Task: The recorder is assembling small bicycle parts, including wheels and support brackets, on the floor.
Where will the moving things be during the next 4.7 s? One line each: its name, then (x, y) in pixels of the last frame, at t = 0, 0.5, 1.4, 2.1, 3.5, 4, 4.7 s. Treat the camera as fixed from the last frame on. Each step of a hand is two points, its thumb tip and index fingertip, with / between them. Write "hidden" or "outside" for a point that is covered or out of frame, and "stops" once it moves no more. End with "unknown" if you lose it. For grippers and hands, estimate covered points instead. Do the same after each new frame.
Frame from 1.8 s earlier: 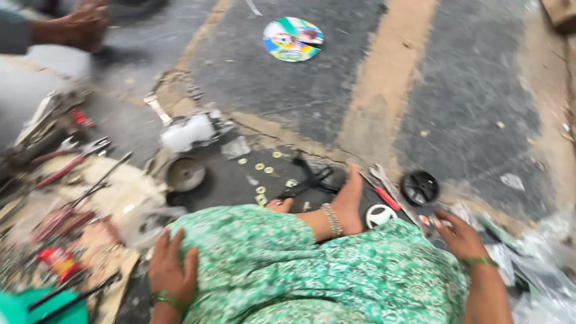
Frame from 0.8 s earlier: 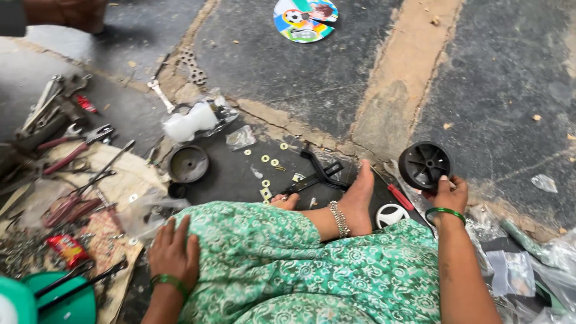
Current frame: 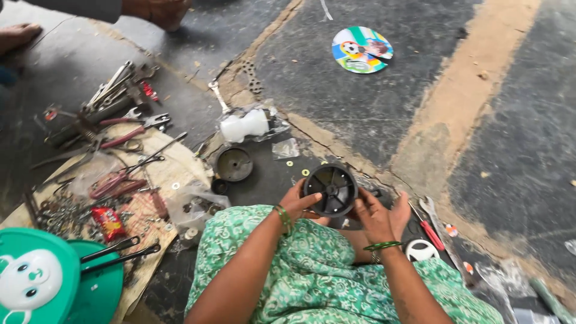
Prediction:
black plastic training wheel: (330, 190) (315, 174) (312, 167) (300, 157) (314, 144) stops
black plastic training wheel: (234, 164) (234, 164) (234, 164) (234, 164) (228, 161) (311, 209) (302, 230)
black metal support bracket: (360, 186) (357, 194) (406, 220) (384, 185) (374, 191) (359, 238) (354, 257)
left hand: (319, 192)/(317, 181) (309, 184)/(302, 174) (304, 177)/(298, 166) (301, 164)/(289, 159) (212, 157)/(213, 158) (287, 186)/(285, 175) (316, 225)/(326, 220)
right hand: (358, 202)/(357, 188) (370, 210)/(375, 199) (426, 227)/(410, 228) (386, 201)/(398, 192) (387, 214)/(384, 205) (372, 247)/(351, 247) (385, 280)/(372, 265)

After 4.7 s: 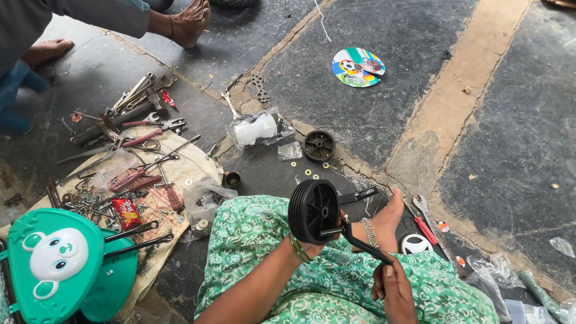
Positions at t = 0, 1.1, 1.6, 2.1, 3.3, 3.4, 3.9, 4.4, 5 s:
black plastic training wheel: (314, 212) (359, 222) (364, 205) (361, 184) (340, 171) (347, 173) (367, 162) (362, 164) (362, 164)
black metal support bracket: (360, 244) (371, 269) (361, 254) (358, 244) (342, 222) (341, 219) (335, 224) (323, 219) (324, 221)
left hand: (325, 212)/(334, 208) (337, 215)/(330, 197) (351, 199)/(354, 193) (354, 179)/(358, 185) (322, 167)/(336, 175) (332, 178)/(340, 179) (334, 190)/(330, 189) (312, 174)/(305, 170) (319, 173)/(314, 169)
right hand: (389, 266)/(377, 254) (381, 260)/(356, 260) (371, 252)/(348, 263) (371, 233)/(345, 241) (337, 195)/(348, 179) (356, 192)/(361, 184) (367, 175)/(374, 174) (328, 171)/(333, 167) (338, 163)/(339, 161)

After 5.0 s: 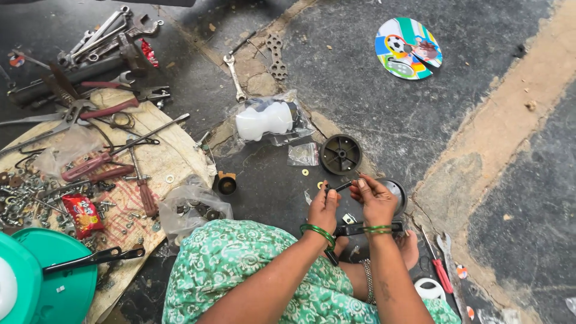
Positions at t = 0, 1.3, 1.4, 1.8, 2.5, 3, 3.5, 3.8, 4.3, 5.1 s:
black plastic training wheel: (394, 195) (384, 197) (384, 199) (400, 204) (388, 200) (359, 199) (348, 194) (342, 186) (301, 159) (328, 183)
black metal support bracket: (329, 250) (328, 252) (329, 252) (329, 252) (362, 201) (342, 251) (336, 260) (327, 250) (301, 221) (303, 243)
left hand: (333, 192)/(327, 182) (329, 190)/(333, 184) (330, 191)/(335, 185) (345, 194)/(349, 185) (360, 201)/(354, 177) (344, 228)/(338, 177) (351, 196)/(343, 187) (339, 189)/(339, 181) (296, 169)/(302, 157) (327, 186)/(332, 174)
right hand: (359, 182)/(359, 178) (395, 203)/(407, 205) (398, 204)/(408, 206) (405, 197)/(403, 193) (392, 200)/(386, 196) (383, 192)/(385, 194) (370, 194)/(372, 198) (373, 188)/(369, 195) (330, 194)/(336, 190) (346, 182)/(345, 166)

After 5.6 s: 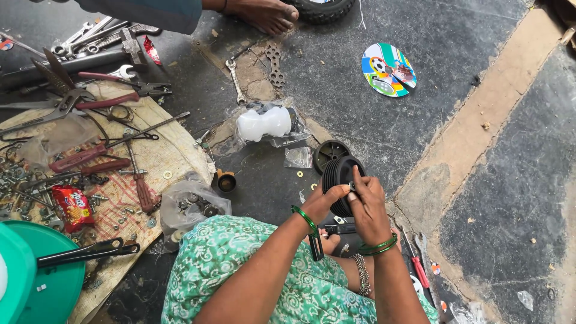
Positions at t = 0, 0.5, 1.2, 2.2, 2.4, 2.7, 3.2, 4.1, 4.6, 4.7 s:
black plastic training wheel: (344, 184) (351, 187) (333, 168) (350, 193) (352, 196) (357, 207) (359, 209) (370, 206) stops
black metal support bracket: (316, 245) (322, 239) (318, 221) (336, 241) (346, 247) (348, 257) (353, 261) (355, 249) stops
small metal washer: (351, 187) (354, 188) (336, 168) (352, 192) (355, 195) (362, 206) (365, 209) (378, 206) stops
thin metal cotter pin: hidden hidden hidden hidden (426, 196) (383, 212) (385, 210) (381, 205) (375, 205) (374, 206)
left hand: (344, 188)/(344, 177) (344, 190)/(348, 185) (323, 174)/(333, 171) (319, 187)/(343, 189) (320, 186)/(352, 187) (326, 193)/(360, 194) (330, 196)/(359, 200) (355, 208)/(370, 201) (362, 210)/(368, 205) (363, 213)/(368, 206)
right hand: (353, 193)/(355, 167) (357, 195)/(359, 181) (357, 193)/(360, 189) (376, 192)/(376, 183) (434, 204)/(437, 194) (396, 218)/(399, 212) (392, 216)/(396, 212) (388, 203)/(390, 197) (381, 207)/(381, 201) (380, 208)/(381, 202)

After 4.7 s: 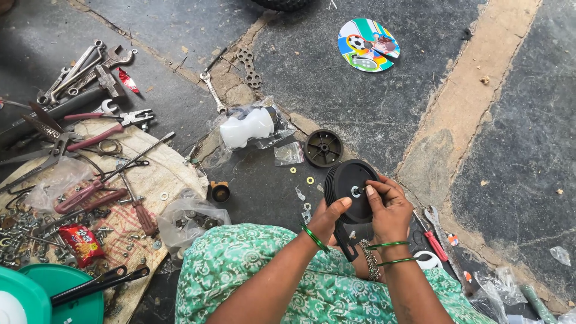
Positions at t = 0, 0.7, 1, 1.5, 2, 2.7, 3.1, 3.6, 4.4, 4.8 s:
black plastic training wheel: (352, 192) (357, 198) (354, 198) (355, 198) (354, 199) (348, 203) stops
black metal support bracket: (346, 243) (343, 245) (344, 250) (343, 250) (342, 252) (349, 255) stops
small metal washer: (356, 192) (359, 199) (356, 198) (357, 198) (356, 199) (349, 204) (349, 203) (349, 205) (351, 206) (347, 206)
thin metal cotter pin: (363, 189) (364, 195) (363, 197) (363, 196) (361, 197) (355, 200) (354, 199) (353, 201) stops
left hand: (346, 200)/(355, 190) (347, 200)/(357, 194) (343, 196)/(356, 193) (345, 195)/(357, 193) (342, 193)/(351, 188) (344, 204)/(334, 182) stops
right hand: (369, 190)/(369, 183) (370, 191)/(372, 186) (369, 196)/(373, 194) (369, 198)/(369, 194) (369, 203)/(367, 192) (362, 209)/(361, 196) (362, 209)/(359, 197) (361, 206)/(359, 196) (362, 203)/(362, 195) (359, 218)/(354, 200)

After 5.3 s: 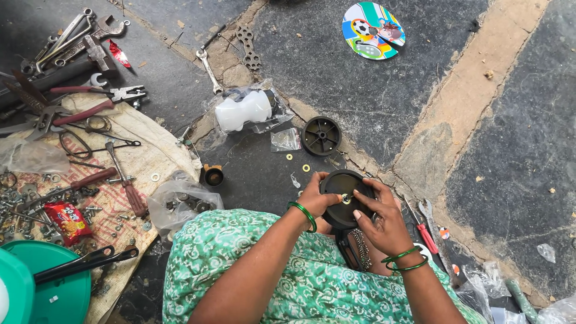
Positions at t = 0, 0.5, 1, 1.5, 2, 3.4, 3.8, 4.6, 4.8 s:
black plastic training wheel: (347, 198) (346, 196) (344, 196) (345, 195) (343, 193) (334, 187) stops
black metal support bracket: (346, 250) (346, 249) (345, 249) (346, 247) (348, 245) (348, 227) (347, 231) stops
small metal washer: (346, 199) (346, 197) (344, 196) (344, 196) (342, 195) (334, 187) (341, 191) stops
thin metal cotter pin: (350, 195) (350, 194) (348, 193) (348, 192) (347, 191) (339, 184) stops
large steel spanner: (436, 237) (436, 237) (436, 237) (436, 237) (436, 237) (471, 208) (386, 208) (377, 203) (365, 204)
left hand: (341, 198)/(332, 177) (342, 196)/(330, 176) (337, 190)/(327, 175) (339, 191)/(328, 175) (339, 189)/(327, 173) (329, 184)/(317, 161) (337, 186)/(324, 162) stops
right hand: (357, 215)/(354, 194) (357, 213)/(353, 193) (355, 211)/(349, 192) (355, 212)/(350, 191) (353, 211)/(352, 187) (462, 225)/(474, 226) (393, 228)/(397, 208) (397, 224)/(394, 204) (392, 227)/(390, 208)

